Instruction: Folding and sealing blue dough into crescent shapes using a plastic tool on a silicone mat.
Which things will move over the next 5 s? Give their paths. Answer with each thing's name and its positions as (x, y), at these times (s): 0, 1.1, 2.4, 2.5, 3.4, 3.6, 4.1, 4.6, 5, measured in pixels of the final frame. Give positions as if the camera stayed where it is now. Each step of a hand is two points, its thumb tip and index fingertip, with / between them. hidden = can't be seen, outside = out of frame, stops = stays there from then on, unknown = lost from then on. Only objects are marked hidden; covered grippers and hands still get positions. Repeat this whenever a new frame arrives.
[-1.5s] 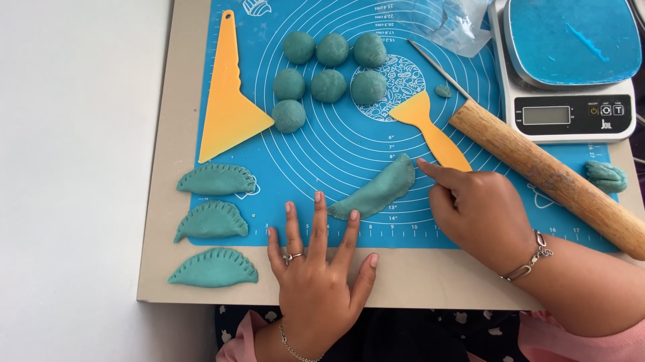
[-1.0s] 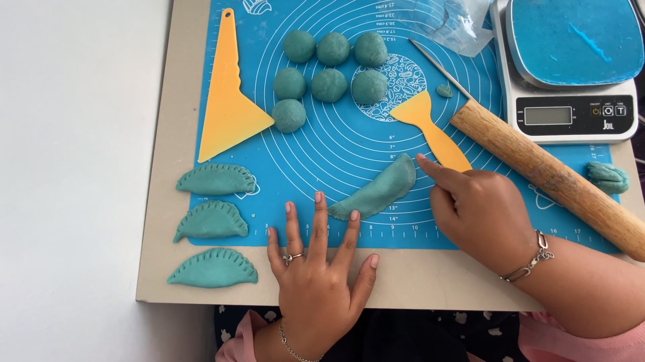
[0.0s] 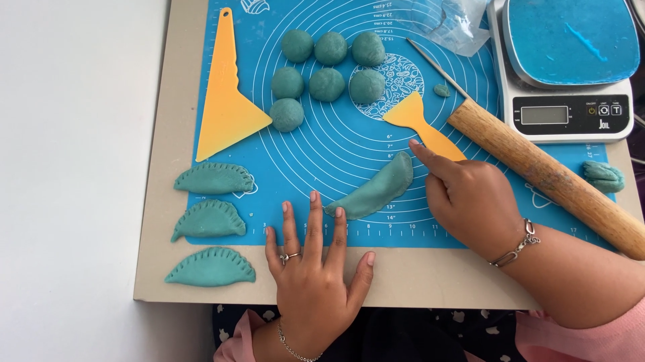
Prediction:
left hand: (373, 255)/(344, 210) (370, 253)/(329, 211) (376, 255)/(341, 210) stops
right hand: (432, 172)/(413, 142) (420, 194)/(405, 157) (402, 211)/(402, 175) (403, 209)/(404, 171) (407, 198)/(404, 161) (417, 198)/(409, 157) (409, 193)/(404, 149) (416, 190)/(399, 144) (411, 183)/(420, 161)

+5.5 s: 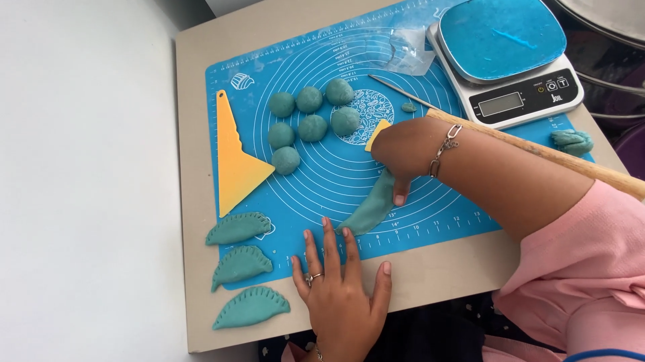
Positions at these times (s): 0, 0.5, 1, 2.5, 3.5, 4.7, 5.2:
right hand: (393, 210)/(383, 166) (393, 207)/(388, 166) (391, 199)/(389, 165) (391, 182)/(406, 173) (389, 175)/(402, 170) (395, 196)/(401, 172) (389, 202)/(394, 169)

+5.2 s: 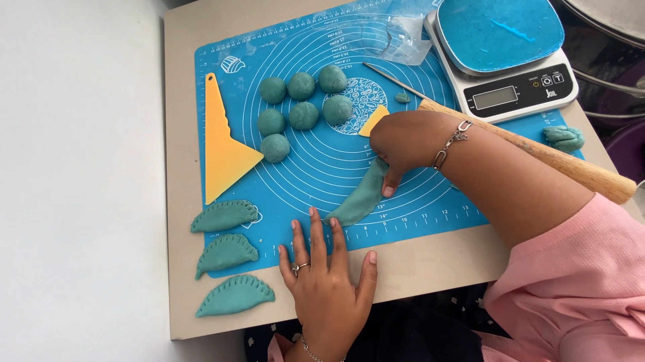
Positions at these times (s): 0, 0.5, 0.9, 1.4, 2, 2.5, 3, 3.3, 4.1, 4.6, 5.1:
right hand: (379, 195)/(385, 161) (387, 192)/(394, 168) (379, 197)/(380, 163) (371, 204)/(380, 163) (373, 201)/(382, 164) (374, 202)/(381, 165) (381, 186)/(390, 167) (382, 184)/(392, 169) (376, 164)/(384, 162) (375, 171)/(390, 164) (384, 186)/(393, 165)

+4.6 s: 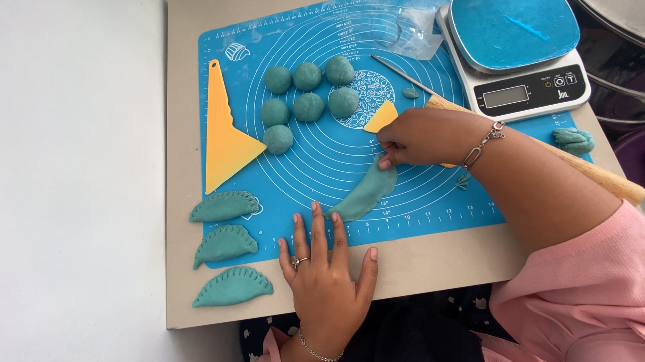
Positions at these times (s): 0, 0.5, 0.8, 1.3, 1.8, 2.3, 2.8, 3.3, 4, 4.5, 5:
left hand: (375, 251)/(339, 215) (376, 250)/(338, 214) (375, 250)/(339, 214) (375, 250)/(339, 214) (375, 250)/(339, 214) (374, 250)/(338, 216) (374, 250)/(338, 214) (376, 252)/(350, 215) (376, 252)/(356, 217) (378, 252)/(352, 213) (367, 247)/(335, 215)
right hand: (379, 166)/(394, 160) (387, 182)/(397, 162) (387, 185)/(394, 163) (378, 193)/(389, 160) (372, 205)/(378, 156) (372, 208)/(380, 155) (367, 209)/(375, 154) (358, 214)/(374, 152) (355, 224)/(376, 152) (357, 221)/(373, 151) (347, 220)/(375, 152)

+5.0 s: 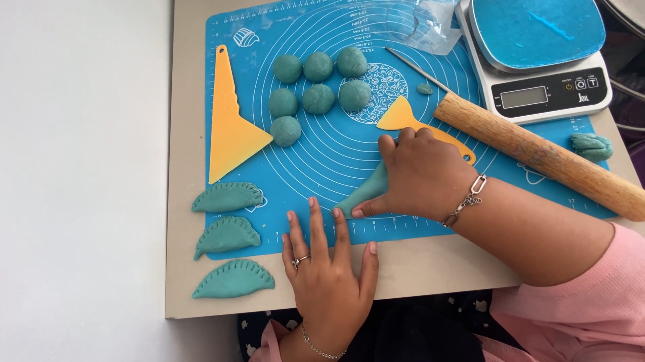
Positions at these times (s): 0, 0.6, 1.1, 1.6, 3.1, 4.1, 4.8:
left hand: (373, 245)/(341, 211) (371, 244)/(328, 210) (371, 245)/(331, 212) (373, 245)/(333, 213) (370, 245)/(331, 212) (369, 243)/(332, 212) (368, 252)/(326, 210)
right hand: (352, 216)/(384, 148) (387, 237)/(348, 210) (436, 226)/(386, 182) (424, 237)/(374, 203) (390, 280)/(348, 215) (381, 267)/(343, 198) (359, 286)/(324, 216)

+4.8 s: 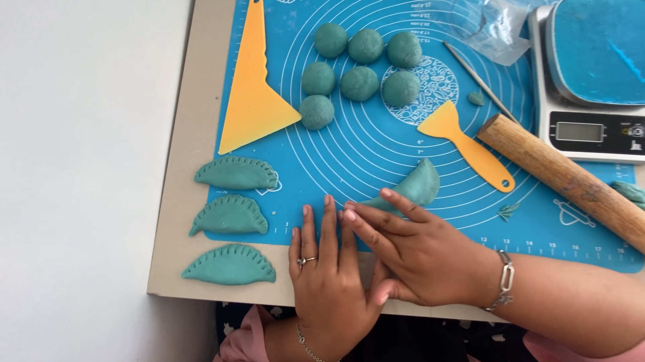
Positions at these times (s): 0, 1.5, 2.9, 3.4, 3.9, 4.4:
left hand: (392, 268)/(348, 210) (376, 268)/(349, 212) (396, 271)/(370, 210) (398, 270)/(371, 210) (399, 271)/(378, 211) (402, 274)/(381, 214)
right hand: (373, 300)/(346, 217) (413, 284)/(369, 209) (441, 242)/(386, 209) (454, 223)/(395, 214) (453, 231)/(389, 212) (466, 221)/(401, 208)

